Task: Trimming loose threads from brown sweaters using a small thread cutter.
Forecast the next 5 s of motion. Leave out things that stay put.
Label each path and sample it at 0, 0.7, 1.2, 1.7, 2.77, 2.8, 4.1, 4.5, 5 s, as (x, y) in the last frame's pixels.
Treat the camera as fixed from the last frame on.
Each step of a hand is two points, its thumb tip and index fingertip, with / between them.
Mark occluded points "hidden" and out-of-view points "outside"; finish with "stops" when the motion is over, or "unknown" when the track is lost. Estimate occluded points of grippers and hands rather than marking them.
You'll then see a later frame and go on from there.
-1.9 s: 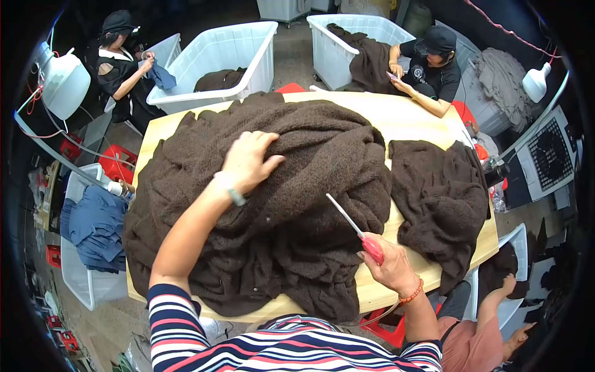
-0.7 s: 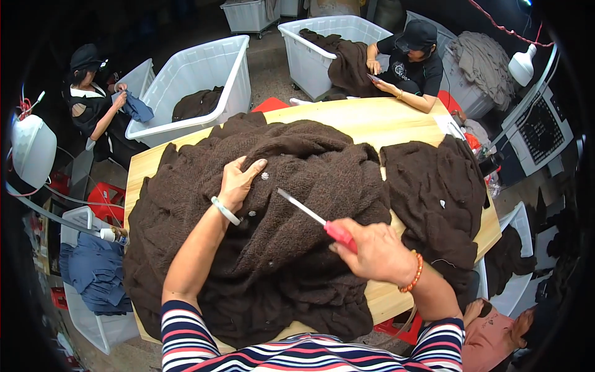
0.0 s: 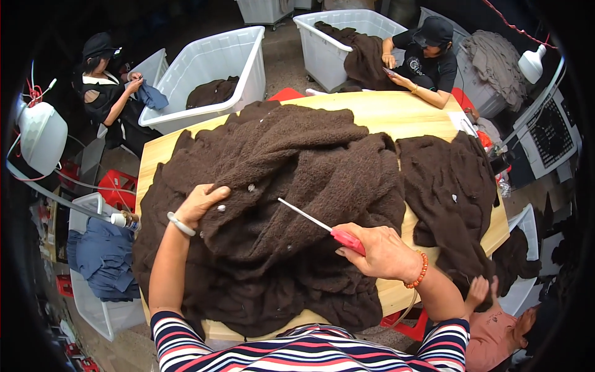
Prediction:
red-handled tool with long metal tip: (342, 237) (340, 233) (331, 240) (334, 257) (321, 297) (325, 294) (352, 296) (333, 319) (333, 313)
brown buttoned sweater: (293, 186) (308, 189) (314, 190) (315, 193) (315, 204) (315, 205) (325, 209) (321, 213) (317, 212)
left hand: (229, 192)/(235, 189) (261, 174)/(263, 167) (268, 185)/(269, 175) (261, 186)/(259, 179) (247, 221)/(248, 212) (248, 226)/(243, 216) (275, 255)/(261, 256) (262, 254)/(270, 247) (269, 264)/(276, 256)
right hand: (342, 252)/(337, 231) (339, 249)/(340, 231) (335, 253)/(340, 240) (340, 269)/(341, 251) (329, 308)/(332, 297) (332, 305)/(335, 293) (352, 304)/(357, 294) (339, 325)/(345, 315) (340, 321)/(343, 310)

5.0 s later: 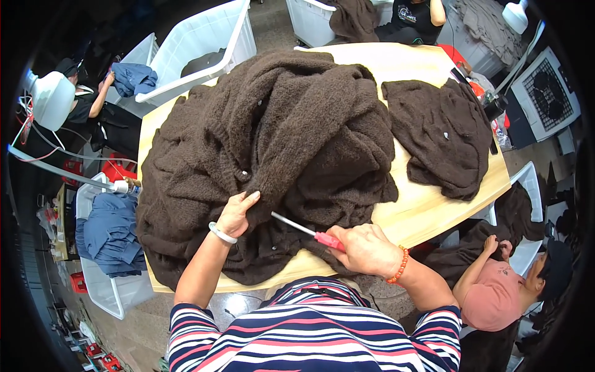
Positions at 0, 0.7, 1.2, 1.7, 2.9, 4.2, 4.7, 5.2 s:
red-handled tool with long metal tip: (324, 239) (328, 228) (355, 204) (351, 221) (325, 219) (465, 166) (408, 170) (303, 163)
brown buttoned sweater: (302, 139) (307, 133) (308, 131) (309, 130) (298, 127) (438, 132) stops
left hand: (259, 194)/(266, 188) (263, 206)/(268, 203) (288, 152)/(284, 141) (291, 166)/(292, 168) (241, 145)/(237, 141) (411, 169)/(414, 150) (287, 151)/(283, 148) (290, 158)/(286, 166)
right hand: (332, 248)/(335, 235) (336, 237)/(341, 227) (354, 213)/(353, 197) (355, 235)/(356, 220) (329, 230)/(328, 215) (460, 170)/(462, 171) (403, 182)/(400, 160) (312, 174)/(307, 156)

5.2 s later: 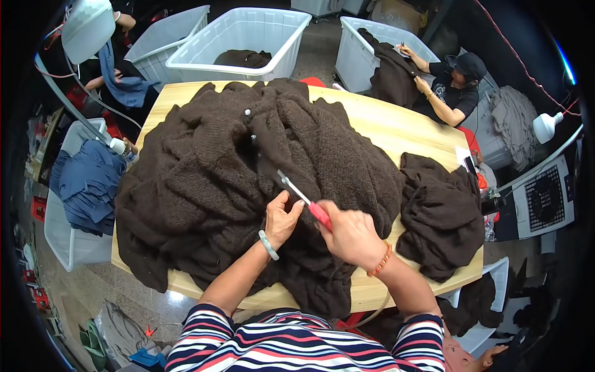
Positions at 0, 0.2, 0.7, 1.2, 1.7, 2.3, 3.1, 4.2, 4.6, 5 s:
red-handled tool with long metal tip: (317, 212) (325, 225) (328, 240) (318, 227) (304, 211) (298, 192) (371, 175) (470, 254) (525, 203) (434, 130)
brown buttoned sweater: (325, 177) (318, 172) (318, 174) (318, 173) (320, 169) (323, 167) (321, 183) (375, 209) (424, 257) (366, 229)
left hand: (302, 199)/(295, 205) (293, 197)/(287, 202) (269, 170)/(271, 174) (252, 151)/(257, 152) (252, 142)/(255, 143) (244, 129)/(253, 130) (347, 267)/(353, 261) (345, 182)/(361, 160) (446, 221)/(450, 208) (277, 123)/(271, 119)
right hand: (322, 225)/(323, 207) (327, 239)/(328, 221) (326, 251)/(330, 233) (314, 237)/(318, 221) (302, 223)/(307, 212) (296, 205)/(303, 194) (345, 196)/(363, 176) (449, 257)/(462, 234) (518, 204)/(525, 188) (418, 148)/(430, 129)

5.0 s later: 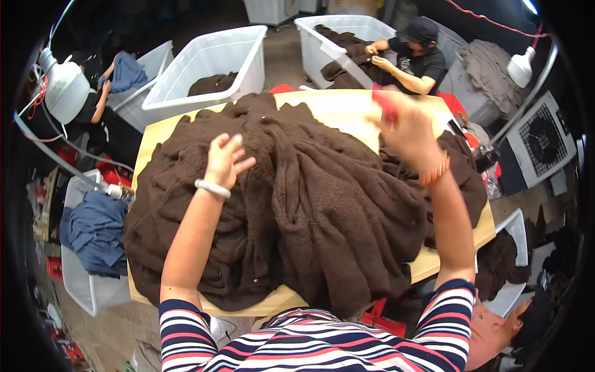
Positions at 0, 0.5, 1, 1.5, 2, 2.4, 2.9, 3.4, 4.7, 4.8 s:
red-handled tool with long metal tip: (383, 100) (300, 274) (338, 271) (427, 211) (341, 256) (338, 252) (403, 216) (348, 221) (328, 214) (328, 214)
brown buttoned sweater: (339, 214) (324, 202) (327, 194) (301, 215) (325, 203) (322, 200) (328, 201) (325, 198) (319, 191) (319, 191)
left hand: (240, 136)/(236, 134) (268, 158)/(250, 151) (251, 160)/(243, 161) (179, 104)/(182, 96) (294, 189)/(292, 165) (287, 194)/(284, 171) (306, 173)/(307, 151) (300, 170)/(302, 169) (278, 167)/(274, 167) (278, 168)/(272, 169)
right hand: (372, 123)/(380, 101) (307, 285)/(305, 262) (340, 280)/(333, 268) (413, 227)/(414, 216) (328, 268)/(343, 248) (341, 261)/(338, 250) (397, 222)/(401, 214) (348, 229)/(355, 223) (329, 224)/(337, 218) (328, 223)/(336, 218)

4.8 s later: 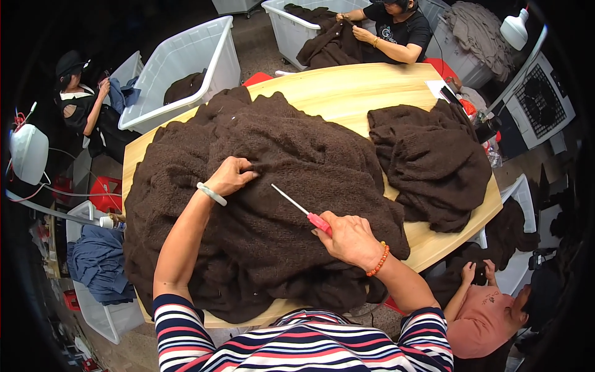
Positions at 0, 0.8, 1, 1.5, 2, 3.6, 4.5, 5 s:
red-handled tool with long metal tip: (317, 221) (314, 221) (308, 220) (294, 228) (288, 236) (292, 292) (440, 207) (375, 189)
brown buttoned sweater: (302, 200) (293, 201) (288, 200) (285, 199) (284, 211) (303, 228) (441, 175) (432, 171)
brown buttoned sweater: hidden hidden hidden hidden hidden hidden (298, 174) (293, 205)
left hand: (256, 175)/(251, 177) (227, 173)/(237, 159) (234, 172)/(237, 164) (226, 175)/(226, 176) (225, 186)/(233, 183) (240, 226)/(239, 208) (294, 206)/(296, 181) (263, 285)/(270, 275)
right hand: (318, 232)/(327, 225) (311, 232)/(317, 221) (305, 231)/(312, 221) (293, 239)/(299, 228) (290, 246)/(300, 237) (300, 298)/(299, 287) (437, 217)/(441, 209) (359, 212)/(371, 176)

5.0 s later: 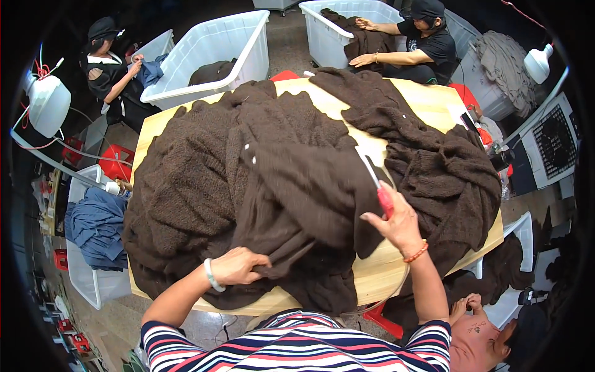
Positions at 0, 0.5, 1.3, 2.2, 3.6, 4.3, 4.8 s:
red-handled tool with long metal tip: (384, 198) (351, 237) (438, 193) (315, 214) (366, 217) (389, 209) (388, 217)
brown buttoned sweater: (302, 200) (306, 202) (312, 203) (309, 184) (323, 180) (334, 176) (336, 171)
left hand: (258, 274)/(267, 266) (260, 207)/(258, 207) (255, 177)/(256, 177) (273, 178)/(270, 175) (309, 157)/(310, 156) (336, 157)/(338, 154) (336, 155)/(336, 147)
right hand: (365, 218)/(382, 185) (334, 254)/(351, 220) (440, 209)/(424, 188) (317, 224)/(323, 216) (364, 226)/(366, 213) (384, 218)/(387, 206) (385, 227)/(388, 214)

